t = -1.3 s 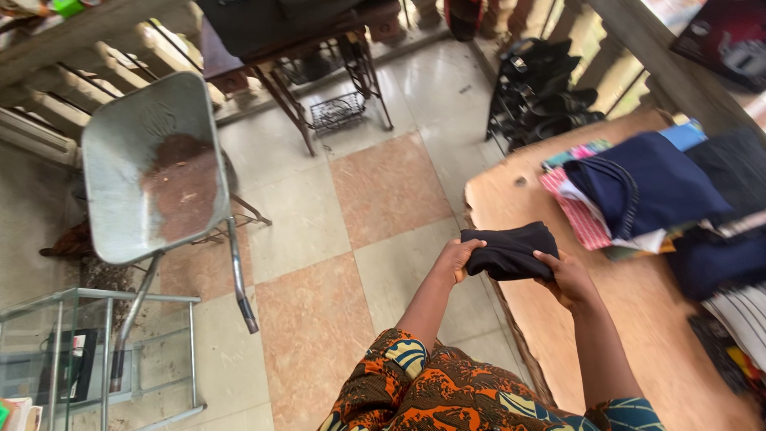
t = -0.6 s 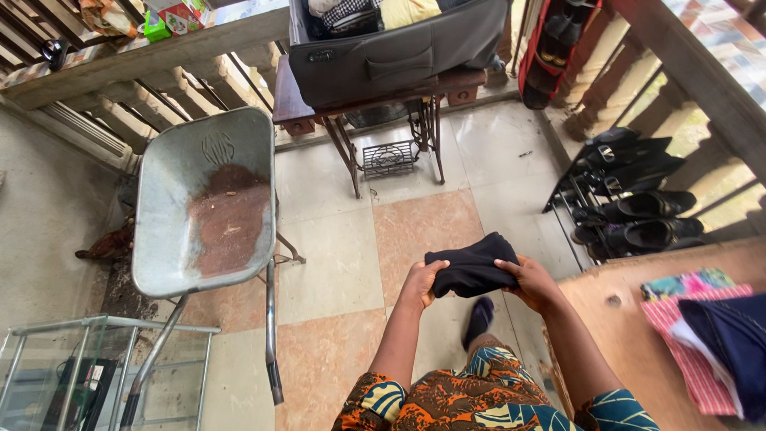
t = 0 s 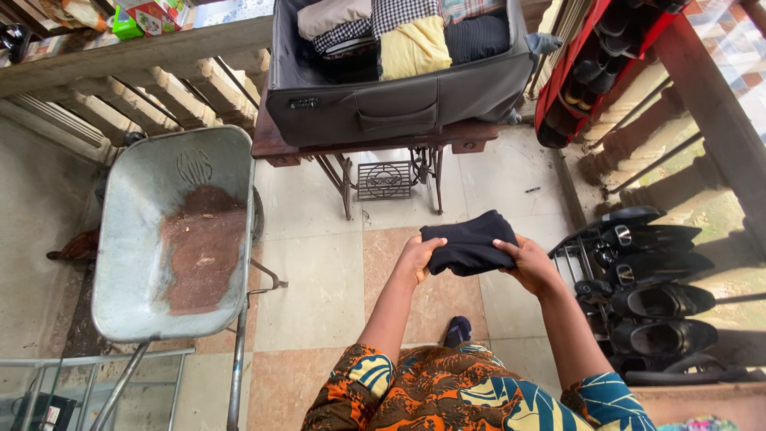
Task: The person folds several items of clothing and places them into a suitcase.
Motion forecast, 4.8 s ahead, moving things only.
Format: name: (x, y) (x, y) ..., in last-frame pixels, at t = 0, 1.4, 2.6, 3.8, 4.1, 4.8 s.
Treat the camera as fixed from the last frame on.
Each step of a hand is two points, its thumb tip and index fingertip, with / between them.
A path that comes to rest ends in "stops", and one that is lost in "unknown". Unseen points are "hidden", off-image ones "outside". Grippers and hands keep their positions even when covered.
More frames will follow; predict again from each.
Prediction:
black folded garment: (469, 244) (497, 146) (482, 127) (386, 17) hidden hidden
left hand: (444, 240)/(443, 237) (477, 168)/(469, 146) (487, 141)/(466, 115) (625, 233)/(638, 200) (636, 339)/(649, 313) outside
right hand: (497, 240)/(493, 243) (536, 178)/(555, 169) (495, 134)/(511, 114) (636, 235)/(634, 210) (646, 334)/(642, 315) outside

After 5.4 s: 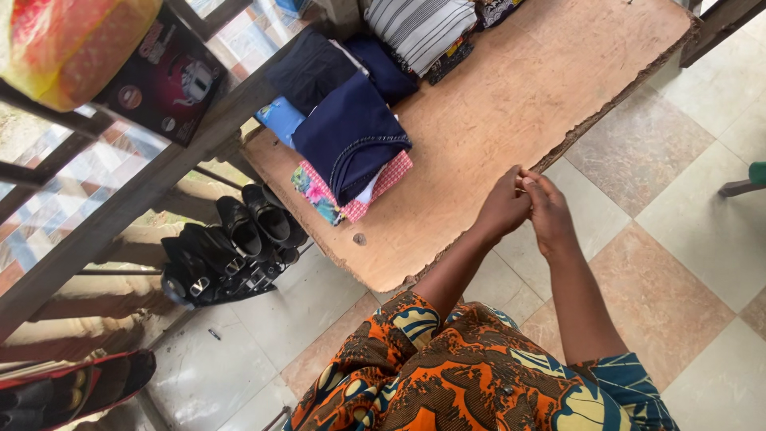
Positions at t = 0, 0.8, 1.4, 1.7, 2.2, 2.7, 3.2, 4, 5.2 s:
black shorts with lettered waistband: (310, 72) (310, 72) (280, 76) (278, 69) (400, 92) (447, 150) (486, 120) (479, 121) (523, 115)
left hand: (530, 190)/(521, 167) (421, 80)/(401, 75) (338, 64)/(330, 62) (336, 76)/(330, 73) (370, 102)/(377, 100) (438, 141)/(431, 141) (495, 122)/(482, 118) (491, 141)/(471, 114) (481, 121)/(468, 108)
right hand: (529, 180)/(519, 172) (415, 68)/(407, 78) (296, 44)/(306, 32) (275, 31)/(283, 21) (421, 46)/(408, 34) (474, 131)/(468, 115) (514, 83)/(512, 65) (521, 90)/(514, 81) (576, 36)/(564, 30)

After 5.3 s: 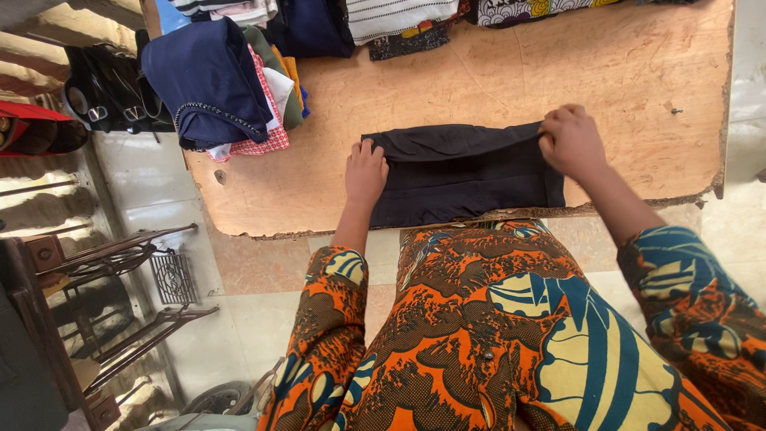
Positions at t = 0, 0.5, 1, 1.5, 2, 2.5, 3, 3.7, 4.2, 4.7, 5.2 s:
black shorts with lettered waistband: (463, 175) (462, 152) (459, 144) (458, 109) (457, 111) (460, 127) (462, 145) (459, 149) (459, 152) (465, 157) (464, 134)
left hand: (384, 161)/(379, 150) (394, 128)/(390, 115) (423, 135)/(401, 102) (411, 107)/(392, 73) (402, 164)/(390, 134) (385, 200)/(382, 177) (394, 235)/(401, 223) (436, 211)/(411, 179) (409, 252)/(393, 213) (379, 224)/(381, 217) (361, 171)/(363, 171)
right hand: (546, 138)/(545, 133) (527, 122)/(527, 110) (456, 150)/(453, 114) (465, 104)/(473, 62) (499, 144)/(512, 107) (514, 167)/(513, 163) (530, 220)/(528, 211) (474, 200)/(504, 161) (521, 223)/(535, 185) (538, 236)/(539, 203) (545, 161)/(557, 162)

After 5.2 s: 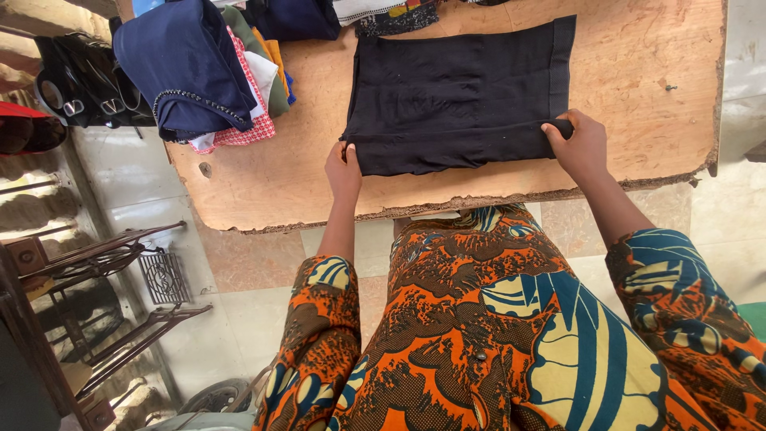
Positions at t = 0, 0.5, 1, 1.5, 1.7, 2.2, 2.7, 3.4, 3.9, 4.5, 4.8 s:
black shorts with lettered waistband: (460, 102) (463, 97) (463, 94) (472, 103) (476, 118) (470, 127) (475, 124) (441, 129) (404, 134) (463, 129) (459, 121)
left hand: (350, 145)/(352, 146) (415, 151)/(393, 125) (399, 102)/(388, 68) (388, 54)/(400, 43) (392, 107)/(398, 97) (439, 129)/(427, 95) (464, 146)/(454, 106) (471, 150)/(466, 108) (373, 157)/(337, 142) (367, 155)/(353, 150) (384, 150)/(371, 134)
right hand: (545, 129)/(558, 130) (495, 146)/(512, 111) (528, 77)/(544, 48) (557, 46)/(558, 39) (564, 93)/(559, 87) (500, 106)/(511, 75) (536, 97)/(581, 69) (500, 105)/(525, 93) (423, 129)/(441, 116) (558, 106)/(576, 97) (403, 184)/(416, 131)

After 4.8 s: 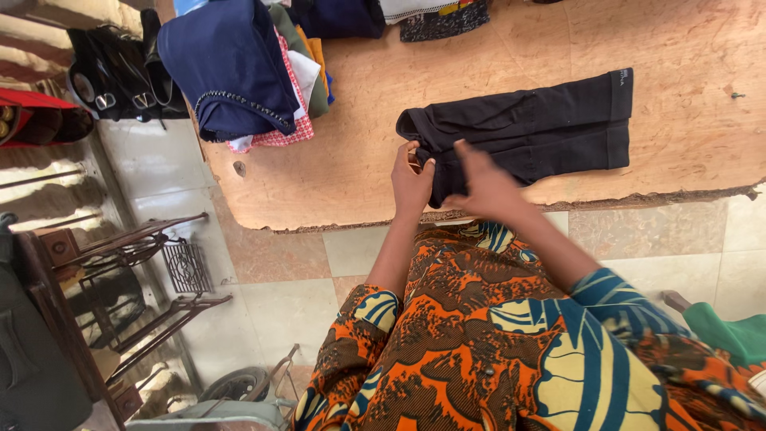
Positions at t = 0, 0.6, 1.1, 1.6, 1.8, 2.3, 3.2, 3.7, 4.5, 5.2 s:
black shorts with lettered waistband: (517, 134) (551, 129) (544, 131) (507, 138) (504, 135) (489, 139) (442, 139) (442, 174) (237, 277) (96, 392)
left hand: (432, 161)/(418, 144) (472, 137)/(449, 106) (494, 160)/(485, 123) (490, 158)/(482, 125) (449, 126)/(462, 123) (454, 134)/(433, 137) (413, 146)/(394, 158) (404, 178)/(401, 177) (207, 311)/(212, 301) (73, 426)/(81, 412)
right hand: (453, 198)/(469, 143) (491, 166)/(507, 149) (610, 119)/(658, 109) (542, 143)/(561, 130) (475, 158)/(491, 124) (474, 163)/(469, 128) (470, 126)/(497, 98) (462, 127)/(470, 121) (224, 239)/(216, 217) (67, 360)/(60, 341)

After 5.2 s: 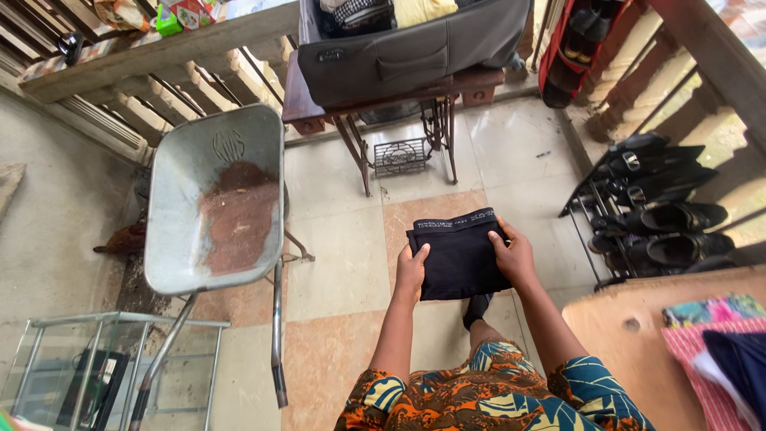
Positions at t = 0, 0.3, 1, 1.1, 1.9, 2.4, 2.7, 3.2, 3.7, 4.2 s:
black shorts with lettered waistband: (458, 256) (428, 209) (405, 139) (411, 130) (458, 91) (464, 94) (466, 94) (462, 97) (471, 89) (472, 98)
left hand: (427, 244)/(431, 240) (398, 193)/(402, 188) (380, 125)/(384, 120) (385, 113)/(391, 108) (432, 84)/(425, 83) (455, 103)/(444, 77) (459, 108)/(449, 79) (460, 116)/(453, 77) (451, 117)/(448, 64) (446, 111)/(458, 82)
right hand: (491, 233)/(498, 216) (459, 188)/(467, 174) (433, 123)/(448, 112) (442, 117)/(458, 105) (489, 79)/(496, 53) (482, 89)/(487, 62) (465, 102)/(471, 76) (471, 85)/(482, 64) (449, 89)/(458, 71) (451, 96)/(462, 77)

